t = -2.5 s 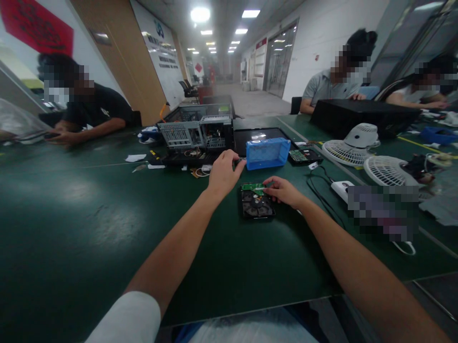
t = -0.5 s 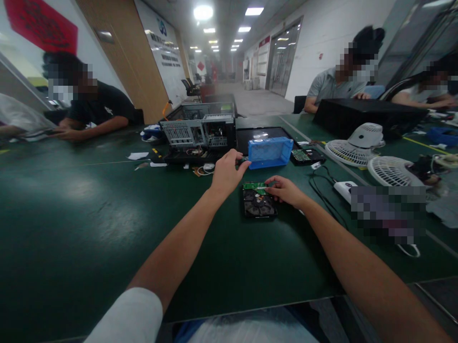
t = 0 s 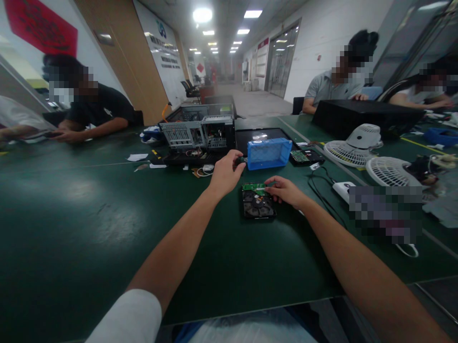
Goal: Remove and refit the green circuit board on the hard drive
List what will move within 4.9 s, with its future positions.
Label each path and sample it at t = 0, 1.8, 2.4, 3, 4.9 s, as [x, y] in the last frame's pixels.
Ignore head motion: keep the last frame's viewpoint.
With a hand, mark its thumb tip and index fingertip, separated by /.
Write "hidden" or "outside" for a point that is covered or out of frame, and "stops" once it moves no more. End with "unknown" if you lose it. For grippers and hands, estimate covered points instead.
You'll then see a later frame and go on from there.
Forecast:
black hard drive: [258, 202] [259, 192] [254, 184] [249, 183] [129, 180]
green circuit board: [256, 188] [259, 177] [258, 171] [252, 169] [141, 188]
green-handled screwdriver: [243, 164] [281, 175] stops
left hand: [243, 164]/[244, 156] [251, 173]/[253, 181] [244, 172]/[247, 170] [236, 169]/[258, 174] [141, 181]/[131, 185]
right hand: [265, 189]/[265, 185] [274, 173]/[274, 176] [279, 169]/[279, 171] stops

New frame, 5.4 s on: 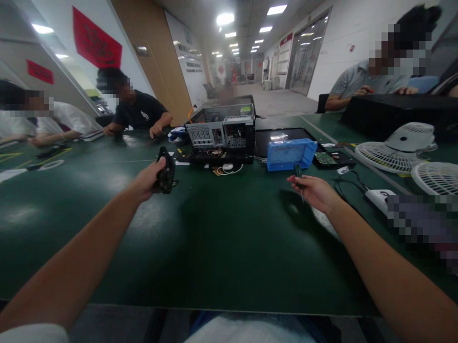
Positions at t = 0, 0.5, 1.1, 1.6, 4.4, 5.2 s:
black hard drive: [165, 171] [259, 204] [278, 211] [278, 212] [275, 204] [275, 204]
green circuit board: [167, 185] [166, 186] [166, 186] [166, 186] [147, 179] [183, 176]
left hand: [166, 160]/[172, 165] [253, 185]/[261, 193] [279, 192]/[270, 185] [303, 233]/[275, 190] [148, 184]/[145, 181] [182, 182]/[181, 175]
right hand: [295, 180]/[295, 177] [287, 186]/[289, 187] [289, 188]/[287, 188] [288, 189]/[288, 189] [298, 187]/[298, 188] [297, 187]/[297, 188]

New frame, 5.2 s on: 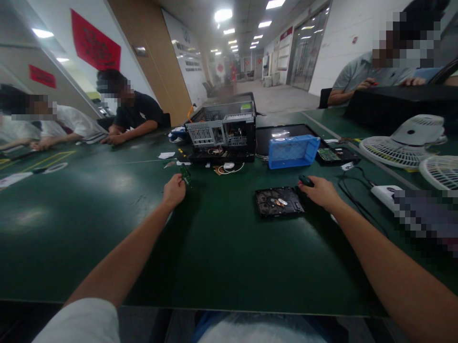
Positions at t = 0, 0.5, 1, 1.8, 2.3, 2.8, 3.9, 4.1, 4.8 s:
green circuit board: [185, 176] [151, 182] [168, 190] [179, 181] [189, 182] [200, 182] [297, 182] [296, 181] [287, 189]
green-handled screwdriver: [307, 181] [306, 181] [307, 181] [307, 181] [306, 181] [307, 181] [316, 174] [317, 174] [306, 179]
left hand: [184, 182]/[183, 175] [144, 182]/[144, 180] [163, 185]/[163, 184] [172, 181]/[173, 177] unknown
right hand: [300, 185]/[301, 185] [300, 184]/[301, 186] [301, 185]/[301, 186] [301, 185]/[301, 185] [300, 186]/[300, 186] [301, 185]/[300, 185] [301, 177]/[304, 177] [302, 176]/[306, 176] [293, 183]/[293, 173]

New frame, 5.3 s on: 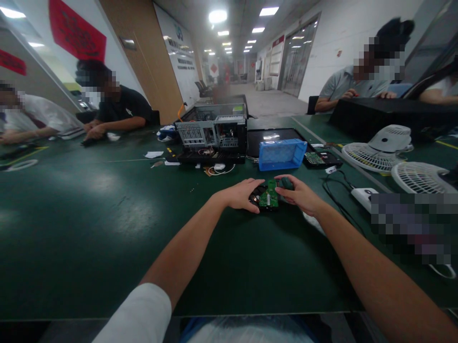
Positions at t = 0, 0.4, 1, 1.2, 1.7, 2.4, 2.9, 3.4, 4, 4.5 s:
green-handled screwdriver: [288, 184] [285, 185] [283, 186] [282, 186] [282, 186] [281, 188] [280, 189] [279, 190] [287, 185] [285, 186]
left hand: [259, 211]/[266, 179] [259, 212]/[266, 179] [266, 202]/[265, 181] [265, 199]/[265, 182] [267, 202]/[266, 183] [266, 202]/[270, 189] [267, 202]/[270, 190] [262, 214]/[271, 193] [251, 187]/[251, 180] [188, 186]/[188, 188]
right hand: [276, 188]/[276, 178] [275, 191]/[275, 180] [274, 192]/[274, 181] [274, 192]/[274, 182] [274, 193]/[274, 185] [274, 193]/[274, 187] [273, 194]/[273, 188] [273, 195]/[273, 186] [277, 188]/[277, 186] [276, 190]/[277, 189]

